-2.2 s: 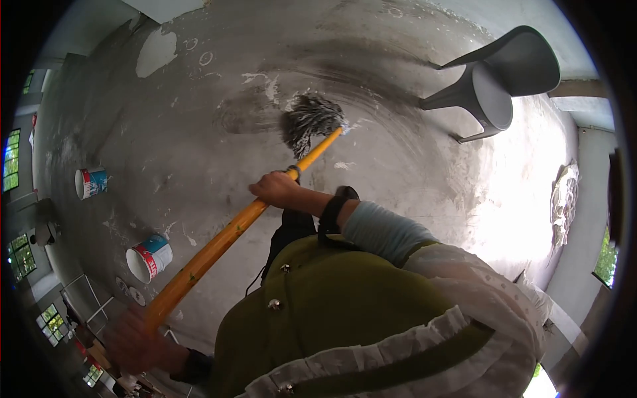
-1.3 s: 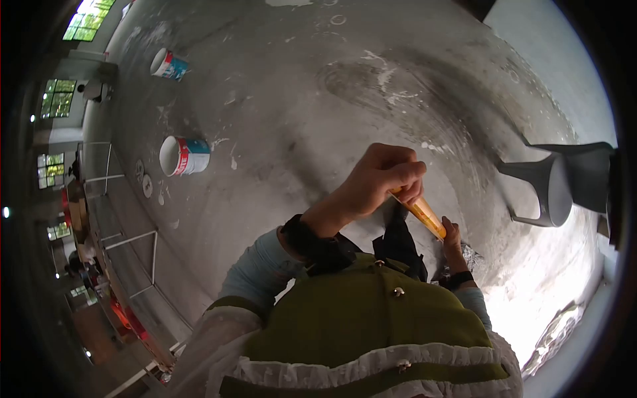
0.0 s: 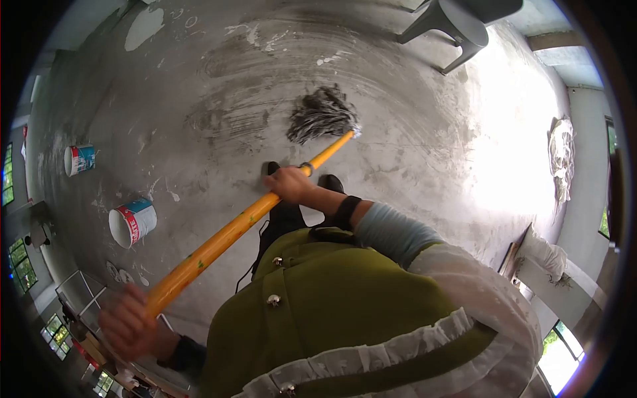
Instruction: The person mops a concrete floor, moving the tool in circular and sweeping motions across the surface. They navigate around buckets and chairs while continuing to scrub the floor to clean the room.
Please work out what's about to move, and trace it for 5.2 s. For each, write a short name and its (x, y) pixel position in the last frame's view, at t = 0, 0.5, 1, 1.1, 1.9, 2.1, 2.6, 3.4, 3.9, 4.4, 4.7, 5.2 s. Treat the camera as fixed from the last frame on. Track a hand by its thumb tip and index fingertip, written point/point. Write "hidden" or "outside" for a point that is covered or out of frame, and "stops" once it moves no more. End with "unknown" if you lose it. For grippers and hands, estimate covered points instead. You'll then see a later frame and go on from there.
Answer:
string mop with yellow handle: (309, 167) (405, 222) (236, 278) (210, 289) (178, 346) (230, 355) (359, 324) (216, 352) (195, 360) (319, 357) (361, 345) (286, 379)
left hand: (112, 324)/(129, 329) (356, 211)/(342, 229) (134, 345)/(146, 345) (134, 369)/(145, 369) outside outside (308, 358)/(304, 362) outside outside outside (310, 375)/(308, 379) outside
right hand: (272, 190)/(274, 186) (401, 209)/(400, 205) (266, 236)/(260, 231) (228, 262)/(224, 258) (196, 301)/(192, 299) (246, 298)/(245, 294) (373, 283)/(375, 284) (221, 343)/(219, 342) (200, 352)/(200, 352) (305, 328)/(306, 327) (369, 313)/(369, 311) (294, 347)/(292, 343)

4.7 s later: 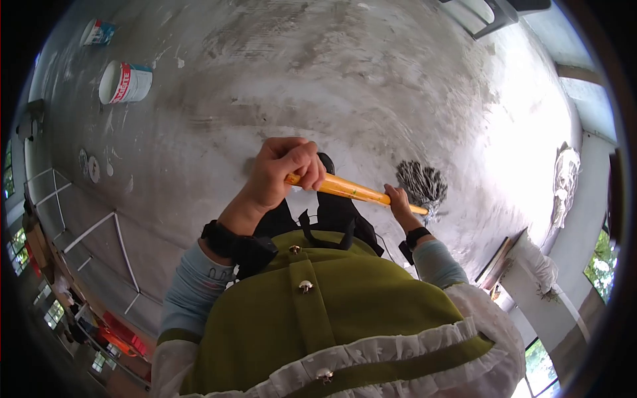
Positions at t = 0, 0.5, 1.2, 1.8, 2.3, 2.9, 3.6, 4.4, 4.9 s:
string mop with yellow handle: (384, 199) (231, 234) (128, 269) (143, 274) (234, 322) (431, 328) (378, 311) (337, 332) (446, 330)
left hand: (306, 144)/(291, 172) (99, 297)/(110, 303) (139, 361)/(148, 358) (175, 354)/(183, 355) (313, 392)/(316, 386) (504, 353)/(506, 343) (507, 349)/(506, 341) (419, 362)/(424, 354) (510, 397)/outside
right hand: (382, 193)/(382, 191) (261, 211)/(260, 204) (159, 260)/(156, 259) (172, 255)/(178, 250) (258, 285)/(257, 285) (449, 293)/(451, 289) (409, 286)/(408, 281) (334, 285)/(334, 282) (473, 281)/(474, 280)

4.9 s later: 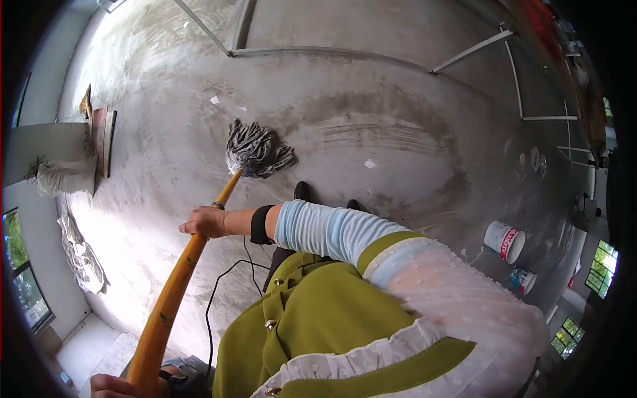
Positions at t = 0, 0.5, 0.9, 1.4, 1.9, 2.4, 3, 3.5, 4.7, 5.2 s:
string mop with yellow handle: (219, 204) (418, 241) (461, 259) (392, 294) (209, 343) (304, 352) (399, 353) (302, 374) (286, 367) (383, 382)
right hand: (192, 230)/(191, 232) (339, 243)/(334, 241) (445, 239)/(440, 246) (361, 262)/(362, 264) (186, 316)/(185, 317) (257, 339)/(256, 337) (401, 327)/(395, 331) (285, 336)/(286, 332) (260, 337)/(260, 334) (370, 346)/(370, 346)

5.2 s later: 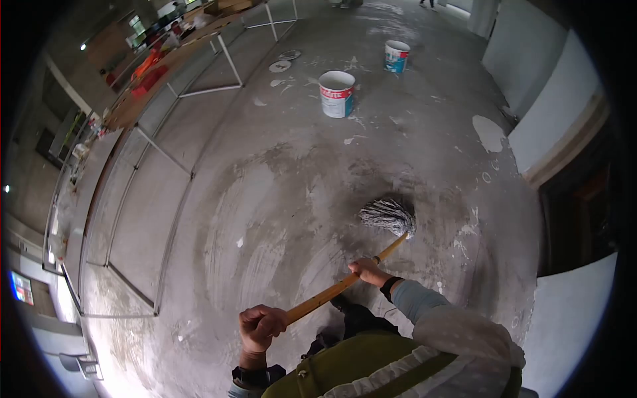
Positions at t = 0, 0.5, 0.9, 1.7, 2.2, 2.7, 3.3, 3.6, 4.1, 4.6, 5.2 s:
string mop with yellow handle: (376, 261) (396, 324) (442, 298) (481, 204) (500, 192) (509, 153) (511, 93) (503, 91) (510, 89) (519, 88) (507, 74)
left hand: (268, 314)/(274, 323) (360, 293)/(357, 304) (449, 223)/(448, 234) (495, 124)/(499, 131) (534, 124)/(530, 130) (512, 80)/(510, 83) (486, 62)/(485, 65) (491, 49)/(490, 52) (508, 47)/(508, 51) (522, 51)/(523, 56) (512, 47)/(511, 48)
right hand: (351, 272)/(353, 271) (392, 317)/(392, 318) (425, 293)/(422, 300) (457, 225)/(456, 225) (482, 229)/(478, 232) (491, 194)/(492, 194) (489, 127)/(487, 127) (490, 111)/(492, 107) (493, 105)/(493, 106) (501, 106)/(501, 106) (497, 96)/(498, 98)

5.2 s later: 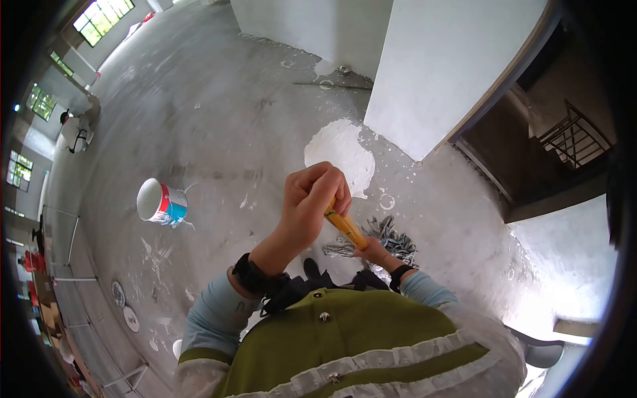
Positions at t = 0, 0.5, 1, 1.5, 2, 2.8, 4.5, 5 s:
string mop with yellow handle: (359, 242) (303, 173) (264, 50) (240, 24) (257, 33) (273, 18) (234, 12) (204, 12)
left hand: (332, 171)/(332, 198) (239, 94)/(238, 103) (199, 17)/(196, 25) (193, 36)/(195, 38) (204, 20)/(207, 22) (207, 13)/(209, 15) (185, 7)/(187, 7) outside
right hand: (355, 252)/(357, 247) (320, 206)/(321, 204) (276, 87)/(276, 87) (266, 81)/(269, 84) (262, 51)/(259, 58) (269, 29)/(269, 30) (229, 27)/(228, 29) (197, 25)/(196, 27)

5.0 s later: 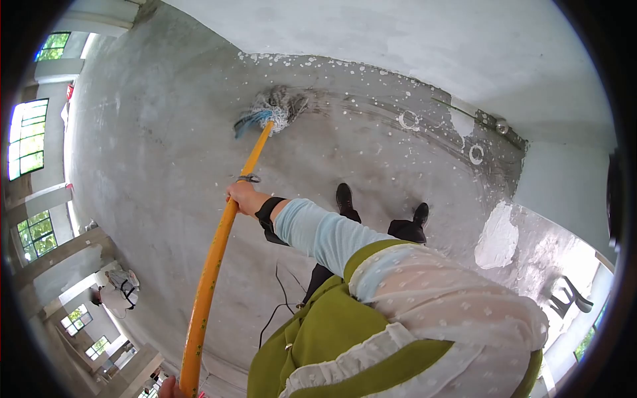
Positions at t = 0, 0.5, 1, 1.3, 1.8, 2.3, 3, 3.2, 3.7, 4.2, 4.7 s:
string mop with yellow handle: (245, 177) (444, 204) (532, 258) (536, 260) (504, 258) (474, 273) (449, 385) (450, 385) (466, 383) (466, 386) (490, 378)
left hand: (174, 387)/(173, 379) (237, 340)/(239, 331) (544, 278)/(546, 273) (579, 300)/(559, 310) (528, 374)/(489, 393) (444, 381)/(416, 394) (489, 388)/(484, 385) (490, 389)/(487, 388) (504, 388)/(504, 386) outside (533, 374)/(530, 376)
right hand: (229, 190)/(229, 189) (403, 196)/(404, 197) (510, 237)/(510, 239) (498, 226)/(495, 227) (462, 218)/(457, 215) (455, 265)/(450, 260) (442, 355)/(441, 356) (442, 355)/(442, 355) (453, 362)/(450, 360) (446, 363)/(444, 361) (474, 358)/(472, 358)

